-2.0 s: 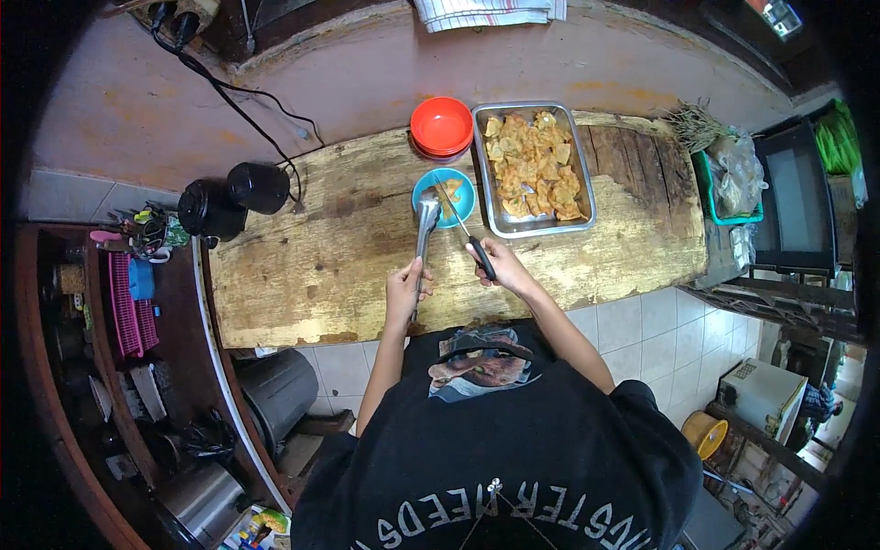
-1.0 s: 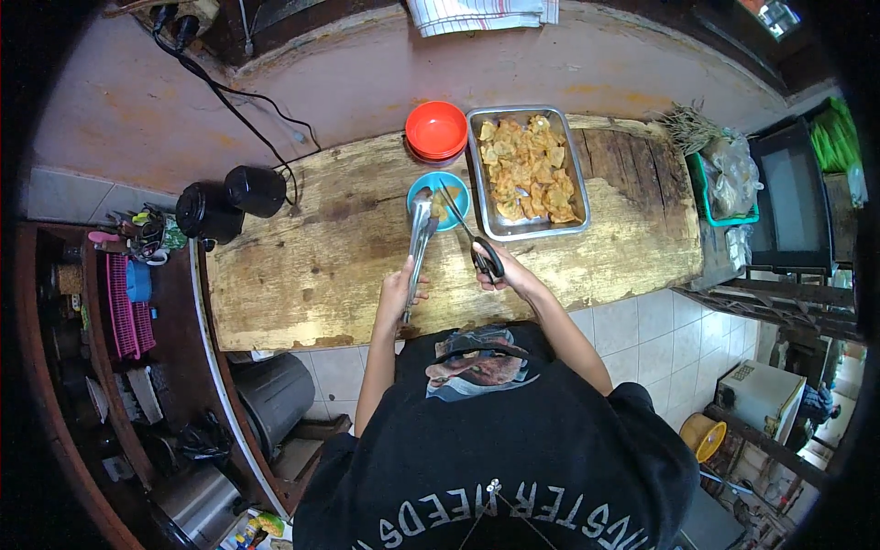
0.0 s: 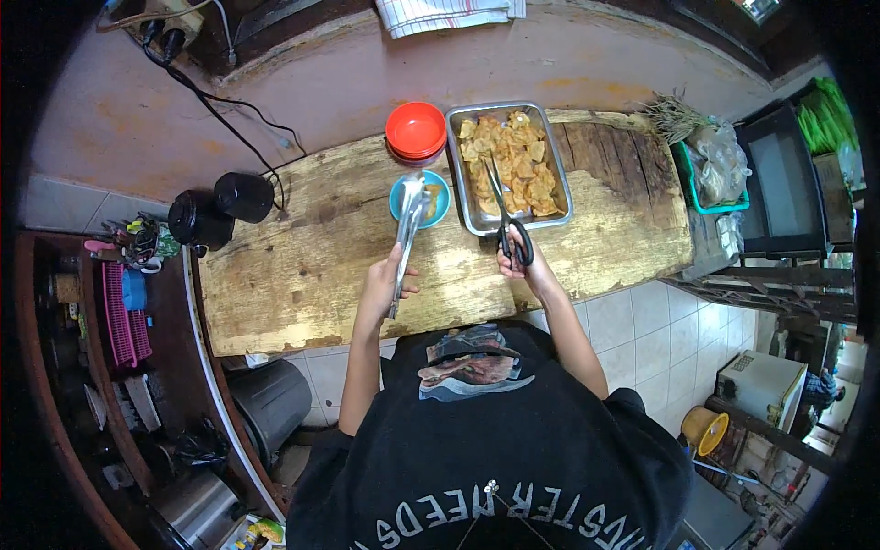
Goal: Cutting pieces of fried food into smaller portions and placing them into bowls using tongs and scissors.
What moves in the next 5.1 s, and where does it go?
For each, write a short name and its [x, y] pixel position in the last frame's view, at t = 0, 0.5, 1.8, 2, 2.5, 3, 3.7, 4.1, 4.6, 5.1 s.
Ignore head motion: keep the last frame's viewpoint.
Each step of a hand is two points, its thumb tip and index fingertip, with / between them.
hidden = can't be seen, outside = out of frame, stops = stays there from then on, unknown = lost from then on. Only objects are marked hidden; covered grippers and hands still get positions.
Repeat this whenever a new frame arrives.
metal tongs: [406, 241] [475, 237] [439, 243] [429, 256] [401, 255] stops
black-handled scissors: [505, 217] [542, 223] [517, 238] [494, 238] [464, 225] [453, 234] stops
golden fried fritter: [488, 203] [488, 203] [467, 177] [454, 195] [425, 193] [422, 201] stops
left hand: [398, 245]/[412, 261] [462, 220]/[488, 246] [430, 256]/[439, 272] [417, 273]/[427, 286] [389, 269]/[408, 282] [391, 272]/[405, 281] [389, 273]/[402, 275] [386, 274]/[398, 276] stops
right hand: [514, 226]/[504, 249] [553, 235]/[537, 252] [522, 257]/[527, 263] [497, 257]/[505, 262] [472, 243]/[482, 250] [461, 250]/[472, 258] stops

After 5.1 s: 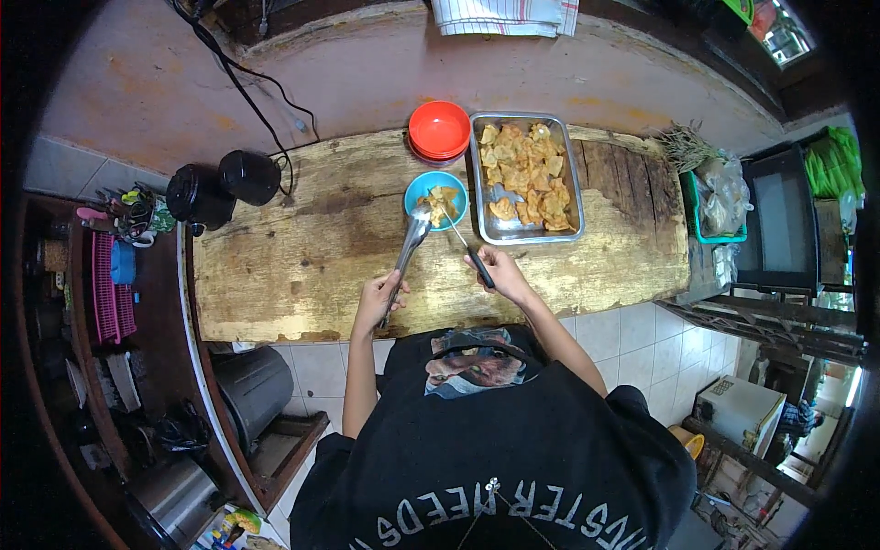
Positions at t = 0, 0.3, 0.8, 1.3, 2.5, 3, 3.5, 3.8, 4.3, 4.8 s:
left hand: [396, 271]/[406, 284] [396, 270]/[406, 285] [396, 270]/[407, 279] [400, 270]/[408, 272] [403, 270]/[410, 266] [405, 269]/[413, 271] [404, 270]/[412, 272] [398, 267]/[407, 274] [393, 258]/[401, 279] [388, 254]/[399, 273]
right hand: [466, 258]/[482, 269] [467, 264]/[477, 272] [470, 260]/[481, 268] [468, 257]/[481, 268] [464, 260]/[475, 270] [461, 261]/[473, 271] [465, 251]/[473, 262] [464, 252]/[478, 263] [472, 250]/[481, 262] [470, 237]/[480, 253]

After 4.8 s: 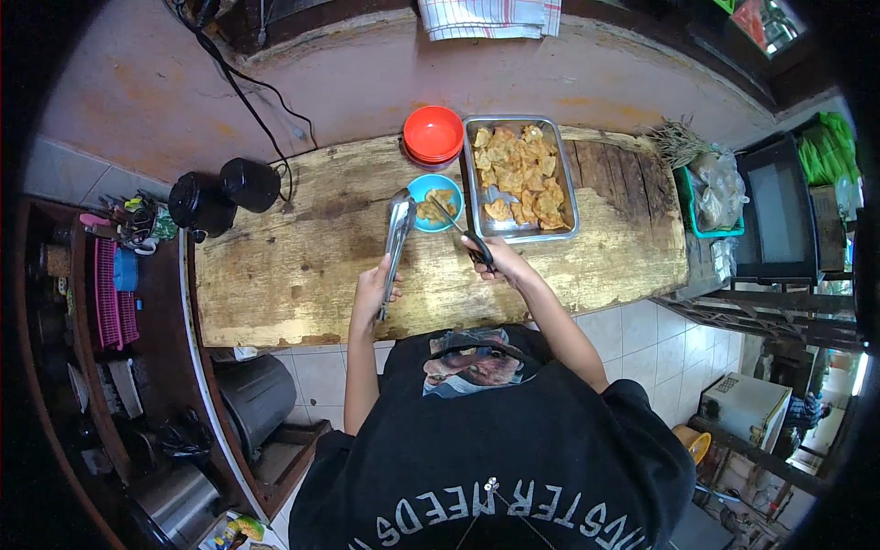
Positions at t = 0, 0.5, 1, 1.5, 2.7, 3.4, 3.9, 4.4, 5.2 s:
metal tongs: [393, 250] [451, 256] [484, 247] [554, 220] [587, 223] [599, 230] stops
black-handled scissors: [465, 232] [522, 228] [567, 241] [593, 228] [615, 218] [623, 220] stops
blue plastic bowl: [432, 203] [432, 203] [432, 203] [432, 203] [432, 203] [432, 203] [431, 204] [383, 180] [378, 157]
golden fried fritter: [430, 209] [430, 209] [430, 209] [430, 209] [430, 209] [430, 209] [431, 208] [386, 185] [381, 160]
left hand: [386, 255]/[398, 275] [439, 258]/[445, 278] [481, 236]/[479, 264] [551, 231]/[542, 232] [594, 230]/[558, 210] [553, 237]/[535, 217] [403, 224]/[385, 220] [371, 201]/[364, 191] [369, 177]/[357, 174]
right hand: [466, 236]/[477, 253] [522, 237]/[521, 251] [566, 249]/[563, 264] [590, 242]/[597, 251] [610, 238]/[622, 226] [585, 234]/[590, 232] [456, 222]/[459, 196] [411, 196]/[412, 180] [418, 185]/[415, 170]

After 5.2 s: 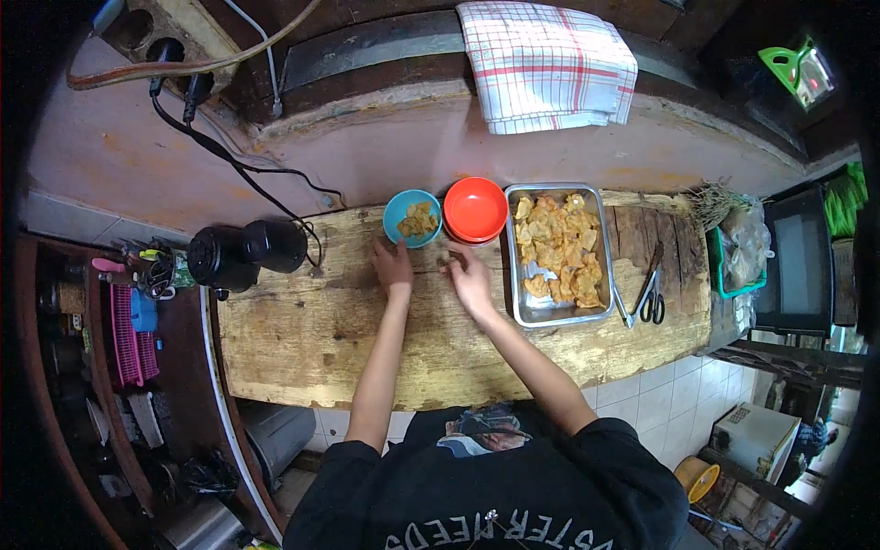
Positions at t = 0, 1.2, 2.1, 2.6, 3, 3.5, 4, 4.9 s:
metal tongs: [631, 305] [631, 305] [631, 305] [631, 305] [622, 300] [638, 277] [633, 279] [572, 299]
red plastic bowl: [476, 208] [472, 244] [468, 288] stops
left hand: [403, 240]/[390, 234] [451, 263]/[435, 243] [485, 310]/[466, 288] [611, 335]/[610, 319] [613, 310]/[600, 292] [641, 298]/[630, 298] [627, 297]/[620, 302] [566, 324]/[550, 317]
right hand: [457, 259]/[453, 241] [505, 267]/[512, 247] [512, 313]/[515, 299] [633, 301]/[637, 302] [626, 305]/[637, 300] [638, 314]/[647, 295] [629, 327]/[632, 312] [639, 301]/[651, 301]

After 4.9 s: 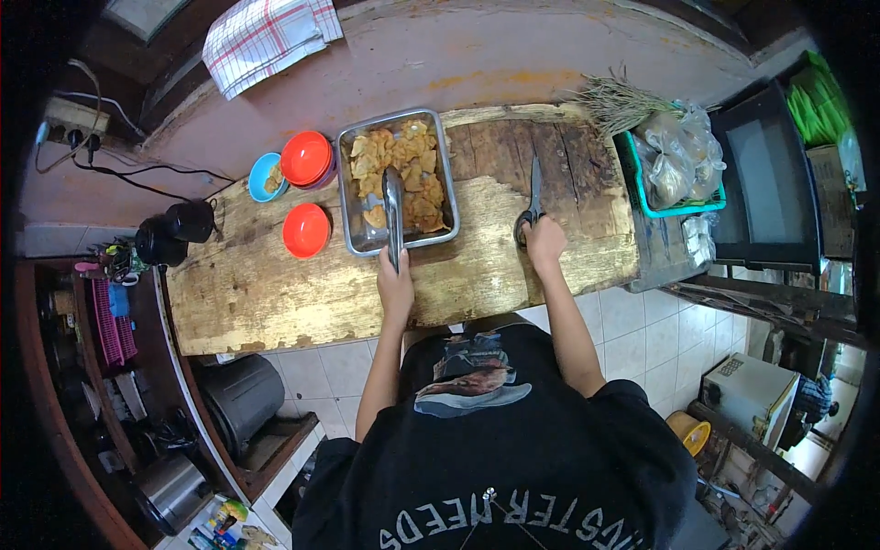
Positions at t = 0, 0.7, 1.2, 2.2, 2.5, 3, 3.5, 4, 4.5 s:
metal tongs: [395, 223] [369, 265] [343, 263] [336, 259] [343, 257] [336, 264] [318, 280] [286, 280] [280, 277]
black-handled scissors: [533, 208] [481, 229] [474, 234] [478, 228] [480, 229] [433, 252] [365, 261] [338, 262] [329, 263]
golden fried fritter: [374, 216] [374, 216] [374, 216] [369, 218] [375, 213] [359, 204] [331, 215] [311, 218] [308, 222]
left hand: [403, 251]/[394, 247] [361, 276]/[375, 285] [327, 256]/[336, 283] [330, 252]/[332, 274] [336, 253]/[334, 274] [328, 285]/[335, 297] [319, 306]/[332, 323] [293, 307]/[307, 321] [282, 301]/[294, 316]
right hand: [526, 224]/[544, 224] [475, 260]/[480, 256] [469, 254]/[474, 260] [471, 246]/[481, 254] [473, 245]/[484, 254] [432, 286]/[454, 278] [366, 296]/[393, 279] [343, 290]/[363, 279] [334, 291]/[353, 281]

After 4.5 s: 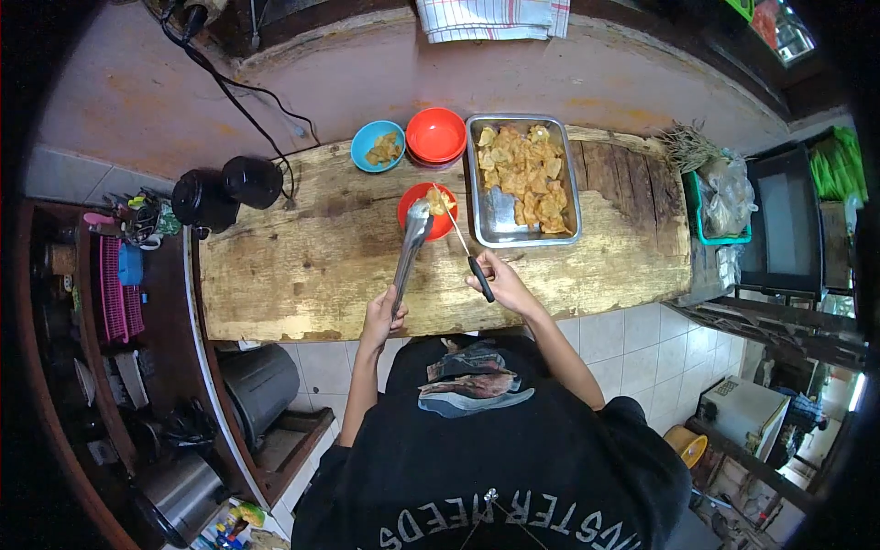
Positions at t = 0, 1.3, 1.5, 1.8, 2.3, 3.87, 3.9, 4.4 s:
metal tongs: [407, 257] [412, 267] [412, 267] [412, 267] [410, 265] [441, 244] [449, 245] [482, 222]
black-handled scissors: [466, 249] [449, 257] [448, 257] [450, 257] [452, 257] [510, 255] [516, 251] [556, 247]
left hand: [391, 285]/[399, 304] [399, 295]/[407, 311] [400, 296]/[408, 311] [400, 296]/[408, 310] [397, 294]/[407, 307] [421, 265]/[424, 289] [428, 262]/[432, 285] [470, 227]/[471, 250]
right hand: [465, 279]/[482, 272] [439, 281]/[458, 280] [442, 279]/[458, 283] [447, 280]/[455, 282] [451, 275]/[461, 284] [496, 269]/[500, 273] [501, 269]/[508, 276] [544, 260]/[548, 272]

